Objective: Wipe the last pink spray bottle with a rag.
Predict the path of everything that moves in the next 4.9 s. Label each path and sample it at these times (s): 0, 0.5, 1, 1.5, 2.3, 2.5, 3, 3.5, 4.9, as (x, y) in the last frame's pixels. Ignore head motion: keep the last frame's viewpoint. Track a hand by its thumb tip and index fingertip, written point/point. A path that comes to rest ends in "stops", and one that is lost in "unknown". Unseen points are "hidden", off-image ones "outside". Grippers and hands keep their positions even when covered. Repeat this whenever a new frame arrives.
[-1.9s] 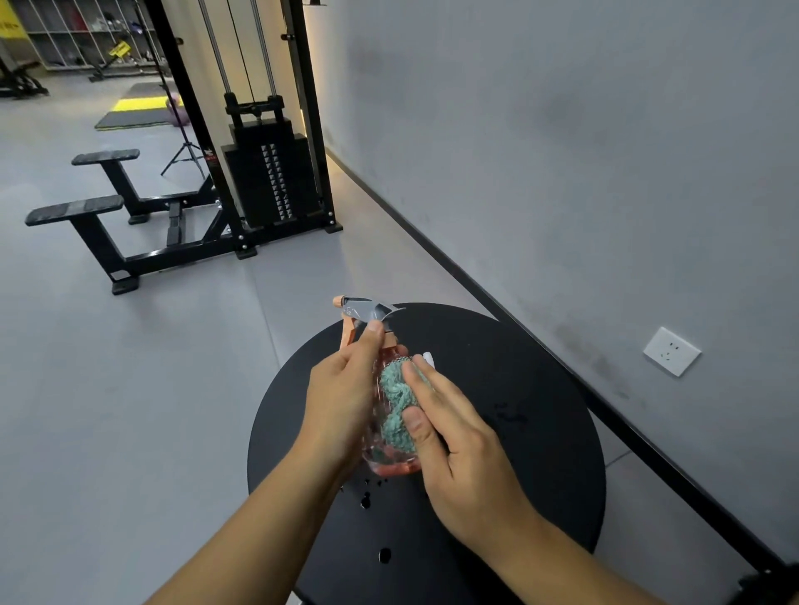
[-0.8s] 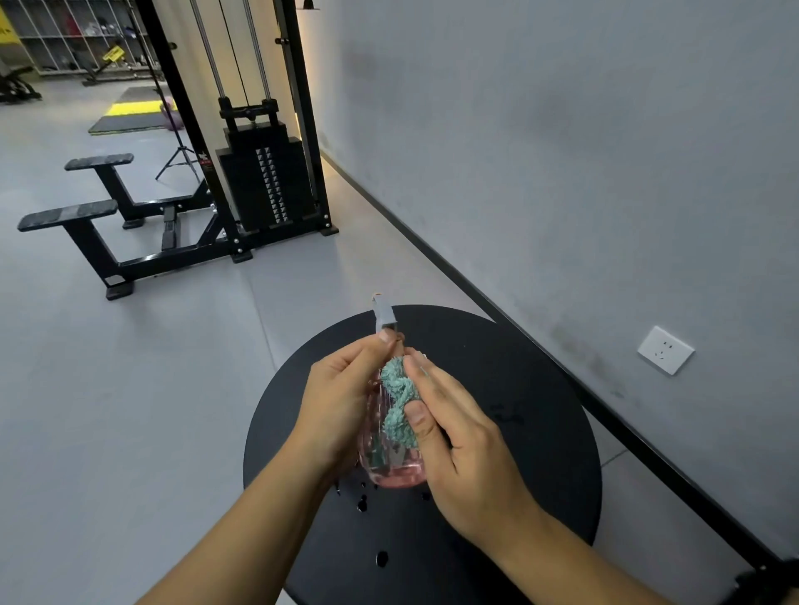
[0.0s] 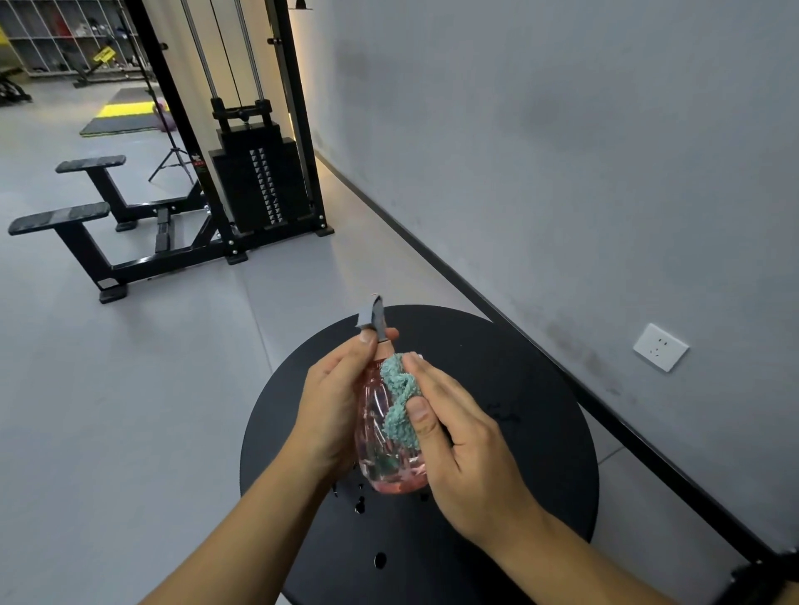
pink spray bottle with grey and peach trigger: (382, 409) (369, 401) (372, 399) (363, 396) (364, 388) (372, 385) (389, 365) (394, 377) (400, 438)
teal rag: (398, 402) (394, 404) (397, 400) (393, 402) (395, 400) (400, 398) (415, 381) (414, 377) (422, 340)
left hand: (373, 336)/(400, 340) (356, 322)/(381, 327) (356, 325)/(383, 332) (349, 318)/(372, 330) (354, 320)/(343, 326) (357, 322)/(351, 325) (401, 368)/(381, 305) (392, 375)/(399, 343) (398, 401)/(430, 391)
right hand: (415, 401)/(404, 353) (411, 406)/(398, 358) (414, 402)/(401, 356) (406, 405)/(396, 358) (403, 394)/(393, 352) (411, 396)/(403, 357) (422, 383)/(422, 336) (435, 381)/(423, 334) (425, 381)/(401, 327)

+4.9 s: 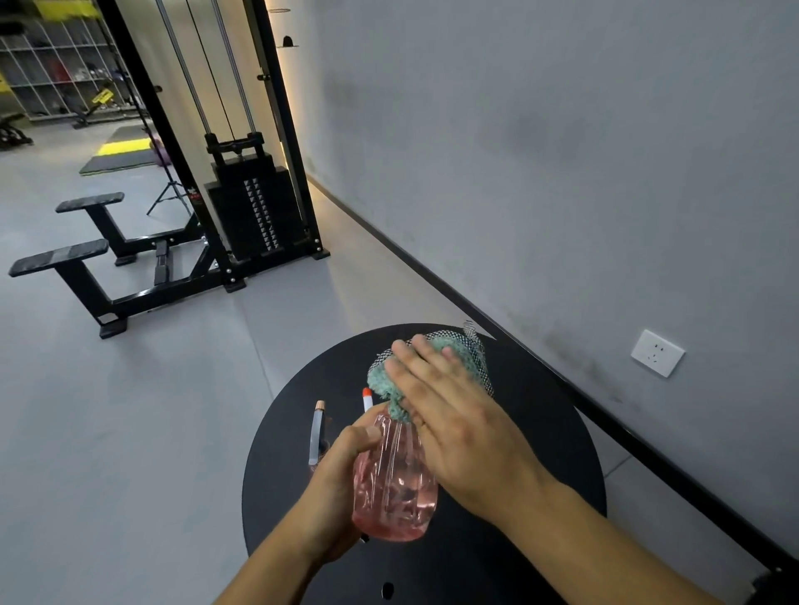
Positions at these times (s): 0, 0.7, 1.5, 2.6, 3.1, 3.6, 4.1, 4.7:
pink spray bottle with grey and peach trigger: (396, 464) (401, 460) (403, 460) (412, 462) (407, 466) (411, 464) stops
teal rag: (412, 364) (407, 366) (415, 364) (433, 358) (400, 385) (419, 381) (421, 380) (428, 371)
left hand: (392, 428)/(424, 414) (411, 440)/(417, 404) (426, 466)/(416, 413) (437, 477)/(427, 427) (431, 481)/(421, 433) (434, 484)/(423, 427) (436, 484)/(425, 426) (438, 479)/(425, 424)
right hand: (417, 405)/(391, 353) (428, 396)/(406, 346) (440, 391)/(412, 343) (455, 361)/(447, 326) (433, 401)/(402, 376) (451, 389)/(423, 360) (452, 386)/(427, 358) (461, 377)/(436, 349)

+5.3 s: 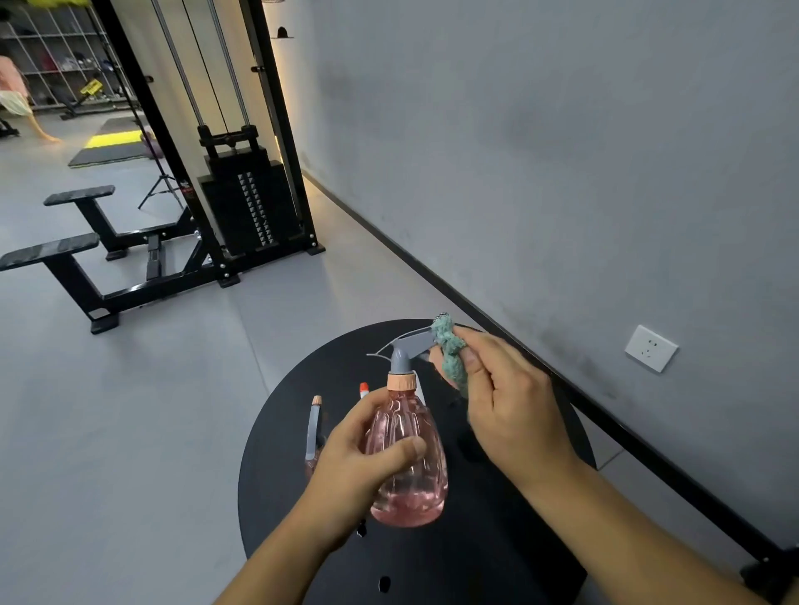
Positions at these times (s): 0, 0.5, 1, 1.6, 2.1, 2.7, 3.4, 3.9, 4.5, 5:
pink spray bottle with grey and peach trigger: (406, 437) (406, 432) (395, 433) (399, 437) (409, 464) (404, 471) (411, 463) stops
teal rag: (449, 352) (433, 362) (429, 378) (439, 377) (436, 349) (401, 363) (405, 368) (411, 369) (417, 371) (418, 377)
left hand: (423, 447)/(411, 398) (418, 440)/(414, 394) (424, 444)/(396, 397) (407, 423)/(408, 395) (425, 434)/(418, 417) (415, 426)/(437, 429) (412, 417)/(429, 414) (420, 421)/(434, 420) (422, 411)/(432, 422) (414, 409)/(431, 413)
right hand: (471, 353)/(457, 328) (450, 372)/(438, 339) (449, 372)/(434, 349) (461, 356)/(447, 334) (461, 349)/(448, 319) (420, 383)/(413, 342) (421, 385)/(415, 345) (430, 381)/(422, 345) (438, 380)/(429, 346) (436, 389)/(428, 353)

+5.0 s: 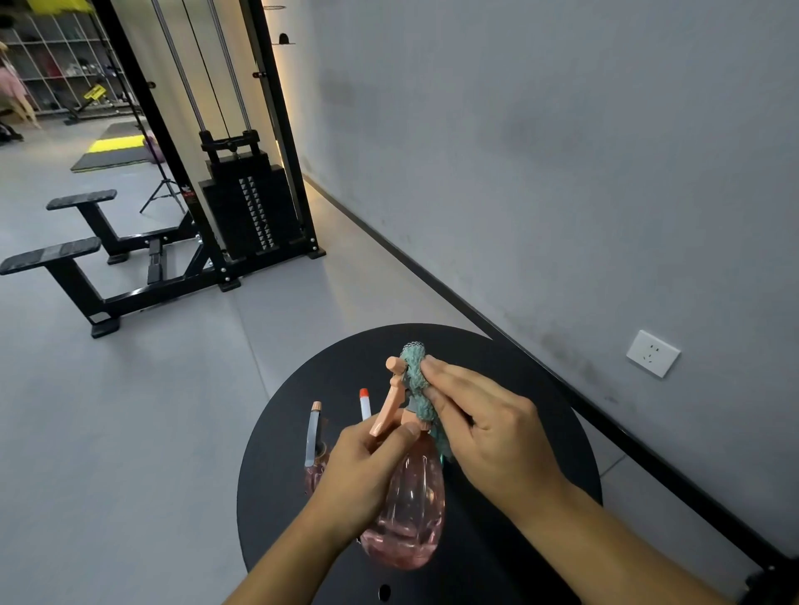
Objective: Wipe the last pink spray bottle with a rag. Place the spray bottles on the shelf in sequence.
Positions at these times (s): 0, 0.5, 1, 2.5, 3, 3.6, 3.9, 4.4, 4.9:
pink spray bottle with grey and peach trigger: (408, 474) (424, 464) (424, 461) (490, 438) (485, 441) (493, 432) (490, 430) (485, 436) (485, 436)
teal rag: (418, 384) (485, 387) (504, 395) (537, 416) (531, 430) (523, 439) (525, 440) (522, 449) (560, 478)
left hand: (414, 417)/(431, 420) (430, 419)/(437, 408) (433, 413)/(420, 407) (504, 417)/(487, 410) (497, 422)/(484, 416) (507, 418)/(489, 410) (500, 434)/(486, 411) (497, 476)/(470, 428) (472, 476)/(450, 440)
right hand: (436, 396)/(428, 359) (502, 380)/(492, 353) (517, 385)/(506, 358) (550, 426)/(542, 405) (542, 434)/(533, 416) (528, 453)/(524, 428) (532, 457)/(525, 436) (529, 457)/(525, 436) (526, 444)/(530, 403)

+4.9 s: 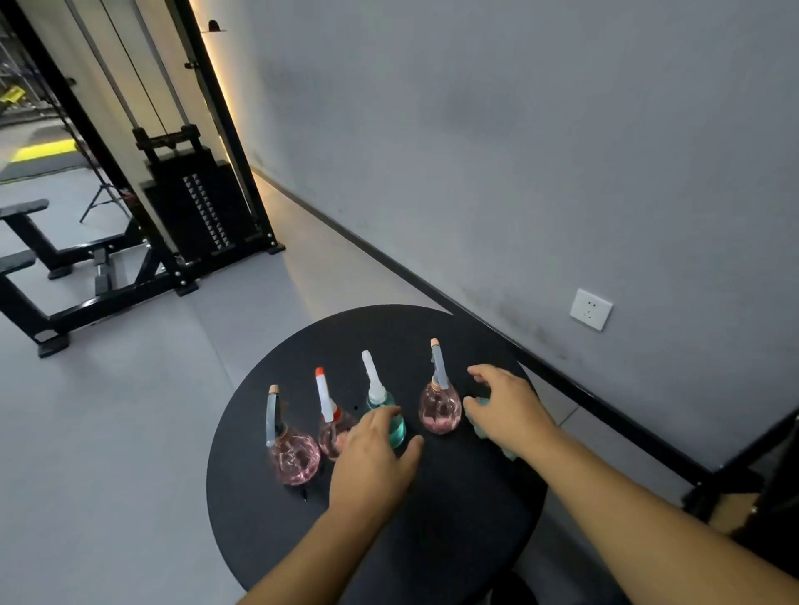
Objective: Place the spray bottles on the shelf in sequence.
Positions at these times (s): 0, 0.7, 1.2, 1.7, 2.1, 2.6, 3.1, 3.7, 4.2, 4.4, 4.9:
pink spray bottle with grey and peach trigger: (439, 399) (439, 399) (438, 397) (440, 401) (443, 380) (517, 384) (755, 496) outside outside outside outside
left hand: (420, 431)/(400, 402) (406, 408)/(391, 370) (415, 401)/(386, 352) (408, 402)/(387, 363) (412, 397)/(392, 359) (460, 409)/(441, 358) (606, 456)/(588, 382) outside outside outside outside
right hand: (469, 397)/(472, 362) (432, 403)/(460, 363) (425, 418)/(443, 380) (428, 418)/(440, 390) (430, 398)/(447, 368) (493, 404)/(524, 369) (746, 552)/(781, 461) outside outside outside outside

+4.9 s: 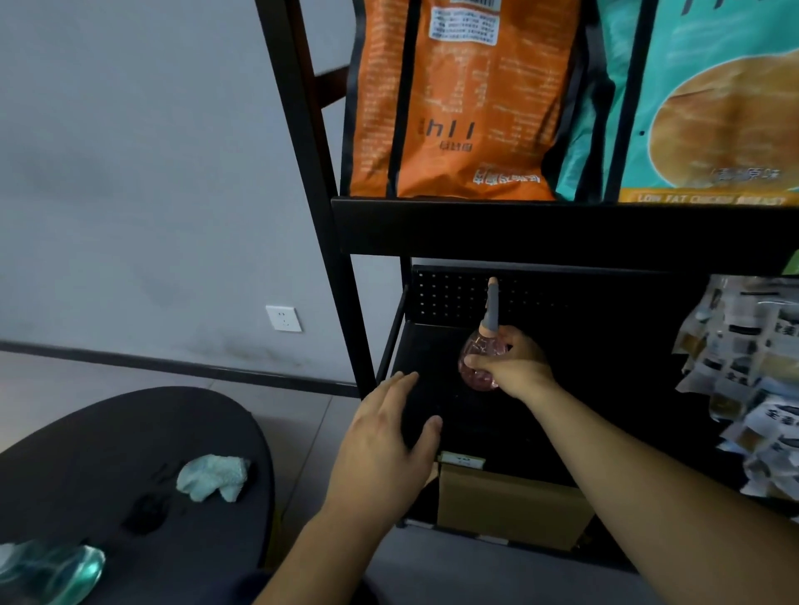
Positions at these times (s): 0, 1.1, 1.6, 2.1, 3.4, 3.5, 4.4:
green spray bottle with white trigger: (50, 574) (50, 574) (50, 574) (50, 574) (39, 569) (40, 567) (38, 531)
left hand: (435, 412)/(414, 363) (378, 425)/(350, 367) (89, 537)/(50, 466) outside outside outside outside
right hand: (465, 359)/(484, 334) (419, 421)/(452, 352) (199, 501)/(235, 377) outside/(25, 437) outside/(30, 528) outside/(18, 547) outside/(5, 521)

